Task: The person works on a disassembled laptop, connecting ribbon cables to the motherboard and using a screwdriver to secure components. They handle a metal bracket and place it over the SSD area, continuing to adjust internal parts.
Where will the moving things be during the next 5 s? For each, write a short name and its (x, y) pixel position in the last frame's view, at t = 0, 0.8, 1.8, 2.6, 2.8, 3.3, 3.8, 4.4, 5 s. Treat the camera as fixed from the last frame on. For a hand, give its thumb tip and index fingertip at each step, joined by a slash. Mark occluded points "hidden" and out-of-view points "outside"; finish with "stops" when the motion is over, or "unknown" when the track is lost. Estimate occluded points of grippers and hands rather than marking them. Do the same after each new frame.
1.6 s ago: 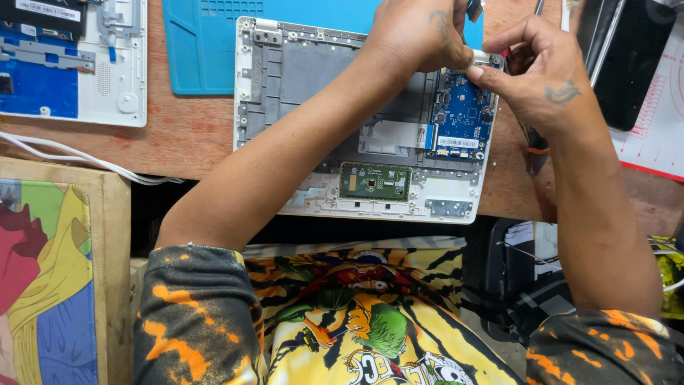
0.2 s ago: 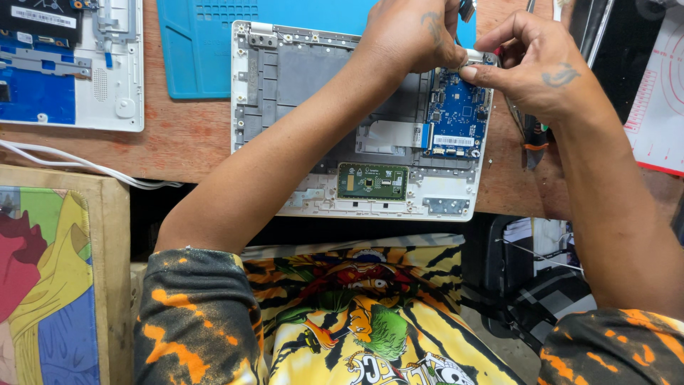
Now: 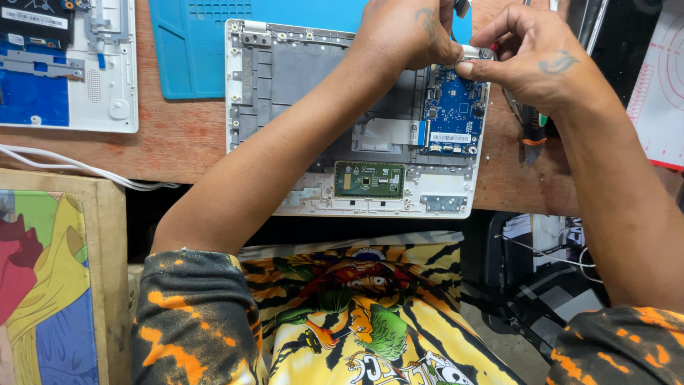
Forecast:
black display cable with connector: (461, 13) (456, 19) (462, 28) (462, 28) (462, 28) (462, 28) (462, 28) (450, 42) (442, 62)
white laptop chassis with blue circuit board: (355, 120) (356, 122) (373, 127) stops
left hand: (457, 56)/(441, 29) (453, 39)/(438, 26) outside (265, 82)/(255, 91) (246, 166)/(237, 164) (329, 128)/(317, 123) (438, 20)/(426, 18) (433, 41)/(440, 35) (434, 75)/(438, 64)
right hand: (463, 71)/(476, 45) (468, 65)/(475, 47) (512, 17)/(516, 12) (515, 30)/(522, 24) (510, 36)/(518, 33) outside/(558, 4) (530, 24)/(532, 19) (499, 38)/(504, 37) (495, 42)/(500, 41)

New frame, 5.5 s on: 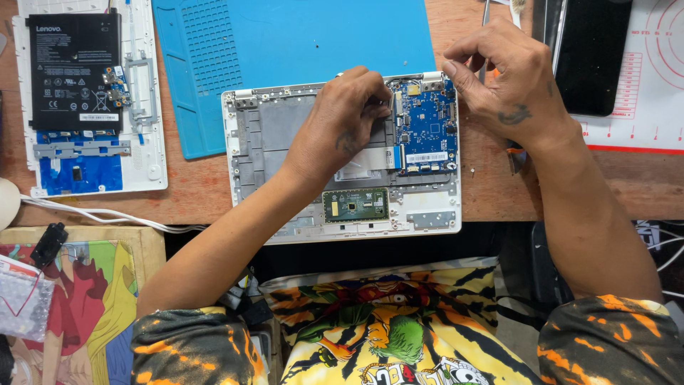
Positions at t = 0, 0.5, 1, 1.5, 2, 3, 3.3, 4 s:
left hand: (385, 104)/(381, 102) (390, 110)/(386, 104) (386, 107)/(388, 107) (389, 103)/(388, 88) (387, 98)/(381, 89) (381, 92)/(373, 90) (381, 92)/(374, 89) (385, 102)/(386, 94)
right hand: (447, 65)/(455, 63) (442, 71)/(449, 67) (426, 85)/(436, 72) (415, 103)/(416, 90) (411, 103)/(415, 90) (407, 112)/(409, 91) stops

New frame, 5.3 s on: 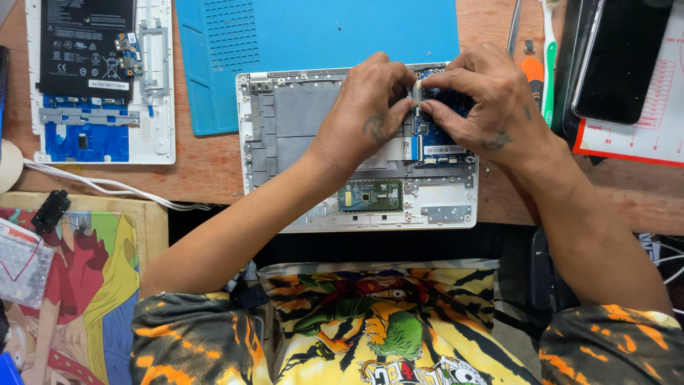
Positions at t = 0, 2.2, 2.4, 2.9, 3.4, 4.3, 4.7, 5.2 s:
black display cable with connector: (416, 88) (403, 83) (400, 76) (406, 83) (406, 84) (401, 81) stops
left hand: (416, 101)/(410, 83) (409, 98)/(398, 68) (408, 92)/(399, 66) (403, 96)/(403, 71) (398, 96)/(396, 69) (396, 96)/(395, 72) stops

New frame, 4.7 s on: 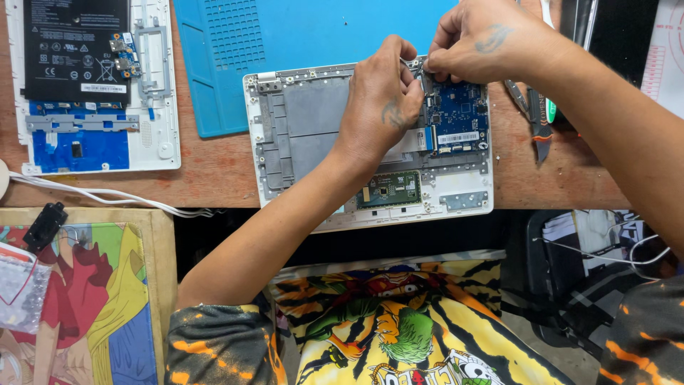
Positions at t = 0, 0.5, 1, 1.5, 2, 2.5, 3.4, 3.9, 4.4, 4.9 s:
left hand: (413, 82)/(412, 63) (415, 82)/(413, 58) (417, 80)/(416, 56) (418, 80)/(421, 50) (413, 77)/(417, 43) (420, 76)/(422, 44) (422, 89)/(423, 43) (422, 91)/(421, 48) (425, 91)/(422, 54) (424, 89)/(420, 54)
right hand: (432, 61)/(439, 62) (430, 64)/(439, 62) (433, 71)/(441, 64) (434, 62)/(440, 59) (432, 64)/(440, 59) (435, 60)/(443, 56) (435, 84)/(441, 59) stops

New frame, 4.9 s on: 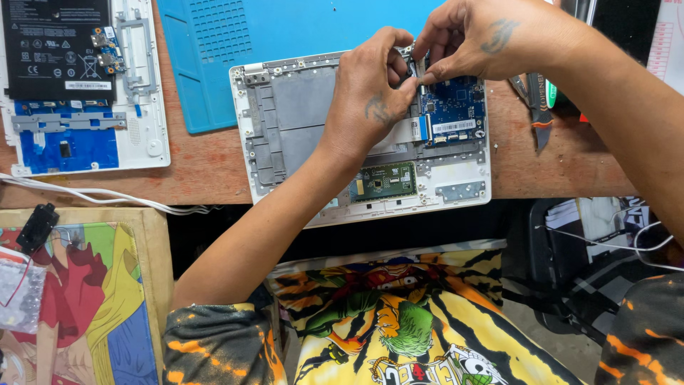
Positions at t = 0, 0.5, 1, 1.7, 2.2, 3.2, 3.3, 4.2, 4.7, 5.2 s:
black display cable with connector: (413, 61) (414, 61) (413, 59) (414, 60) (412, 62) (412, 65) (413, 65) (410, 62) (419, 58) (434, 54)
left hand: (417, 82)/(413, 46) (419, 79)/(416, 43) (422, 79)/(415, 41) (415, 82)/(416, 40) (416, 83)/(412, 43) (413, 83)/(408, 44) (413, 83)/(408, 44) (415, 83)/(404, 39) (423, 82)/(416, 44) (434, 69)/(439, 45)
right hand: (425, 79)/(423, 55) (429, 73)/(425, 54) (423, 53)/(436, 49) (422, 54)/(437, 47) (422, 54)/(433, 49) (418, 44)/(435, 57) (418, 46)/(434, 56) (420, 48)/(435, 55) (498, 22)/(513, 15) (527, 24)/(532, 15)

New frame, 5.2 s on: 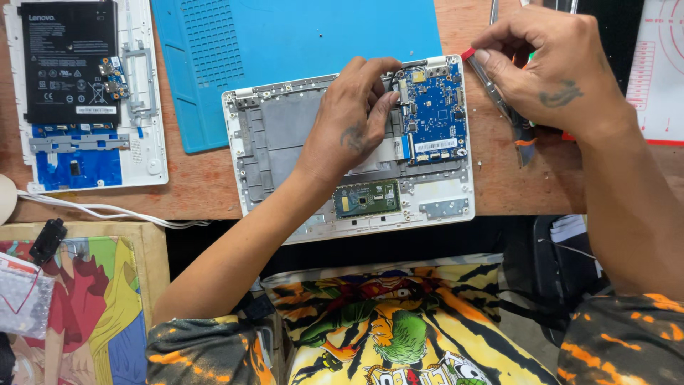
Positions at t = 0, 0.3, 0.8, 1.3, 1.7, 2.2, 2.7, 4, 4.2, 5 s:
black display cable with connector: (394, 81) (397, 85) (398, 91) (400, 91) (399, 90) (400, 92) hidden (400, 92) stops
left hand: (395, 95)/(399, 73) (388, 89)/(398, 74) (385, 91)/(393, 81) (389, 101)/(395, 80) (387, 98)/(396, 74) (386, 104)/(397, 74) (387, 100)/(396, 76) (403, 77)/(390, 72) stops
right hand: (479, 52)/(485, 43) (520, 27)/(513, 22) (469, 60)/(469, 52) (419, 68)/(422, 58) (419, 64)/(418, 55) (415, 66)/(419, 58) (417, 66)/(417, 57) (417, 72)/(422, 64) (418, 71)/(423, 63) (427, 67)/(429, 62)

